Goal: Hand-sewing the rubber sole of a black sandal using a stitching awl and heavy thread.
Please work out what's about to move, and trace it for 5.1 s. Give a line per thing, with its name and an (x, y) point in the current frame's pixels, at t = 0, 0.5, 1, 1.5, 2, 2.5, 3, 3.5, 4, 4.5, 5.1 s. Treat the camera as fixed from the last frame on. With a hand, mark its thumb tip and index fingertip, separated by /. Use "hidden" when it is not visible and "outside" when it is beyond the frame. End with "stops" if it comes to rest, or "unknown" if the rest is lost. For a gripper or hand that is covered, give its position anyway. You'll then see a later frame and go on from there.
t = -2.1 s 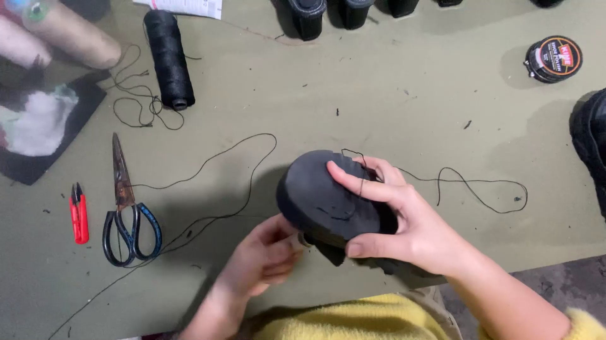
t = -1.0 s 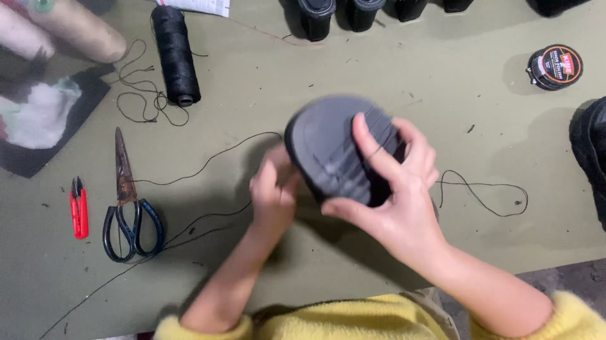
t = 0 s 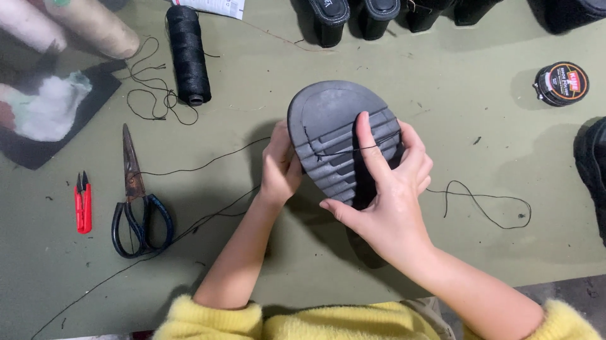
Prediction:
black sandal: (346, 156) (345, 173) (346, 169) (356, 167) (365, 175) (362, 183) (363, 188) stops
wooden-handled stitching awl: hidden (290, 156) (291, 161) (311, 183) (317, 192) (315, 189) (313, 192) hidden hidden hidden hidden
length of heavy black thread: (367, 147) (375, 129) (458, 157) (458, 157) (458, 157) (458, 157) (340, 140) (348, 134) (350, 162) (395, 146) (366, 128)
left hand: (297, 144)/(309, 129) (289, 161)/(294, 149) (298, 168)/(292, 155) (310, 184)/(308, 183) (323, 194)/(322, 185) (322, 182)/(313, 211) (317, 183)/(307, 211) (316, 198)/(302, 216) (313, 197)/(298, 215) (312, 195)/(296, 212) (312, 190)/(296, 207)
right hand: (321, 206)/(360, 119) (373, 168)/(371, 144) (338, 153)/(338, 106) (353, 167)/(335, 125) (359, 171)/(338, 133) (355, 170)/(341, 148) (355, 158)/(350, 159) (365, 189)/(363, 184) (365, 168)/(364, 171) (441, 123)/(432, 134) (390, 83)/(385, 87)

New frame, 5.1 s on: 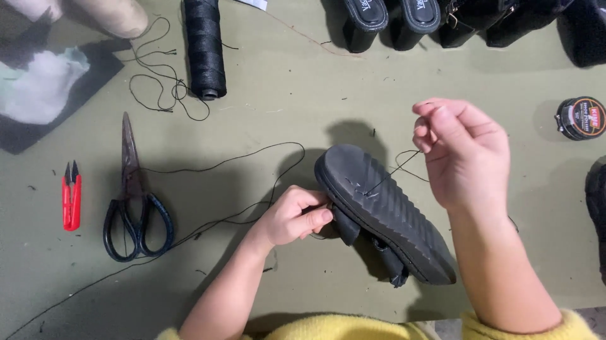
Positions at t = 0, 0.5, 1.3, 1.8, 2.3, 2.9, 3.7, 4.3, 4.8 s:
black sandal: (382, 215) (384, 216) (385, 217) (384, 219) (382, 217) (380, 216) (380, 216) (379, 200) (379, 193)
length of heavy black thread: (407, 159) (391, 164) (396, 178) (390, 177) (387, 178) (385, 180) (381, 190) (389, 171) (382, 162)
left hand: (333, 212)/(311, 226) (333, 212)/(314, 234) (333, 211)/(317, 234) (336, 213)/(317, 236) (333, 211)/(315, 234) (335, 211)/(316, 233) (333, 209)/(313, 231) (336, 201)/(335, 218) (337, 195)/(341, 218)
right hand: (436, 112)/(429, 114) (384, 151)/(389, 142) (396, 173)/(394, 172) (394, 179)/(394, 177) (389, 180)/(392, 180) (387, 185)/(391, 178) (385, 199)/(392, 197) (404, 184)/(390, 179) (376, 204)/(383, 172)

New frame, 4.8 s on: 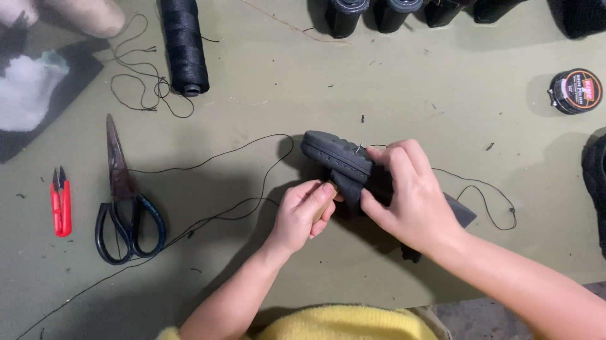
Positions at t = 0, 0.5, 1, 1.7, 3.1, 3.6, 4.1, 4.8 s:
black sandal: (371, 179) (372, 180) (377, 177) (373, 180) (364, 180) (367, 179) (366, 180) (373, 195)
wooden-handled stitching awl: (328, 196) (330, 186) (327, 193) (324, 197) (319, 215) (323, 220) (309, 218) (298, 257)
length of heavy black thread: (371, 146) (367, 148) (366, 144) (360, 149) (271, 178) (271, 178) (271, 178) (333, 193)
left hand: (329, 184)/(334, 207) (330, 186)/(336, 204) (321, 179)/(335, 204) (333, 208)/(322, 208) (314, 210)/(332, 226) (313, 213)/(329, 230) (315, 230)/(309, 234) (295, 258)/(303, 281)
right hand: (369, 190)/(374, 158) (374, 177)/(376, 159) (360, 163)/(372, 153) (356, 168)/(368, 158) (369, 178)/(361, 158) (367, 177)/(361, 157) (359, 169)/(360, 156) (372, 165)/(367, 155)

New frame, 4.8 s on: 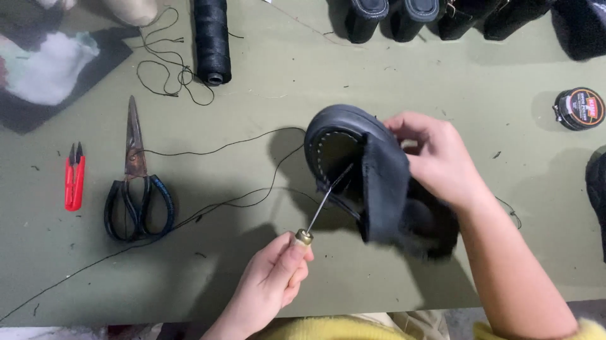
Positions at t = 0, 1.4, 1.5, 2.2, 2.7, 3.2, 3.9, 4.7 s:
black sandal: (381, 184) (361, 211) (364, 209) (365, 209) (362, 209) (361, 211) (367, 214) (367, 213)
wooden-handled stitching awl: (302, 241) (287, 205) (288, 205) (310, 176) (308, 171) (302, 166) (309, 165) (297, 159)
length of heavy black thread: (343, 175) (333, 160) (337, 160) (333, 157) (327, 159) (327, 160) (333, 163) (332, 163)
left hand: (300, 241)/(305, 266) (291, 214)/(270, 229) (293, 215)/(271, 228) (310, 182)/(309, 170) (313, 173)/(309, 171) (314, 168)/(308, 175) (322, 165)/(318, 167) (319, 166)/(319, 163)
right hand: (381, 155)/(376, 145) (362, 185)/(345, 182) (369, 181)/(357, 178) (353, 169)/(340, 162) (337, 169)/(339, 165) (336, 169)/(336, 161) stops

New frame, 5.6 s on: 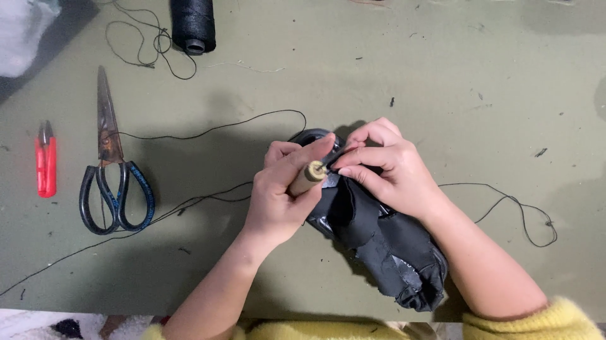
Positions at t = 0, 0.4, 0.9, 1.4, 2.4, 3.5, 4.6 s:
black sandal: (371, 227) (372, 225) (372, 227) (372, 226) (372, 220) (368, 223) (379, 240)
wooden-handled stitching awl: (312, 175) (304, 167) (300, 160) (304, 163) (289, 173) (278, 176) (380, 81)
length of heavy black thread: (333, 168) (330, 168) (331, 167) (332, 167) (339, 161) (334, 161) (382, 112)
left hand: (321, 171)/(325, 141) (314, 175)/(321, 158) (321, 173)/(321, 164) (322, 171)/(316, 168) (308, 186)/(273, 182) (292, 180)/(259, 195) (393, 118)/(329, 116)
right hand: (339, 167)/(339, 167) (342, 168)/(340, 167) (342, 167)/(341, 165) (341, 169)/(344, 167) (345, 154)/(348, 150) (342, 154)/(346, 151) (358, 172)/(348, 163)

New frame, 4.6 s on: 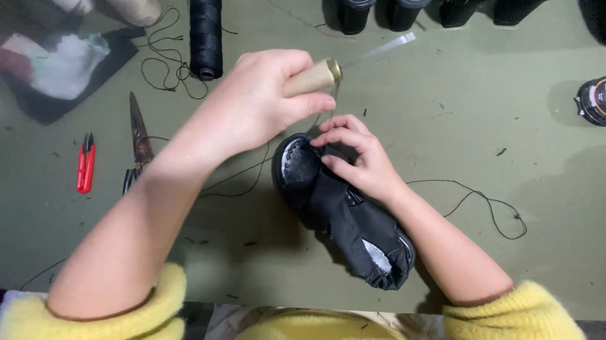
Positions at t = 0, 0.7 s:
black sandal: (343, 212) (330, 214)
wooden-handled stitching awl: (320, 76) (201, 176)
length of heavy black thread: (333, 104) (328, 173)
left hand: (335, 104)/(286, 102) (209, 180)/(171, 187)
right hand: (326, 158)/(316, 150) (326, 184)/(321, 188)

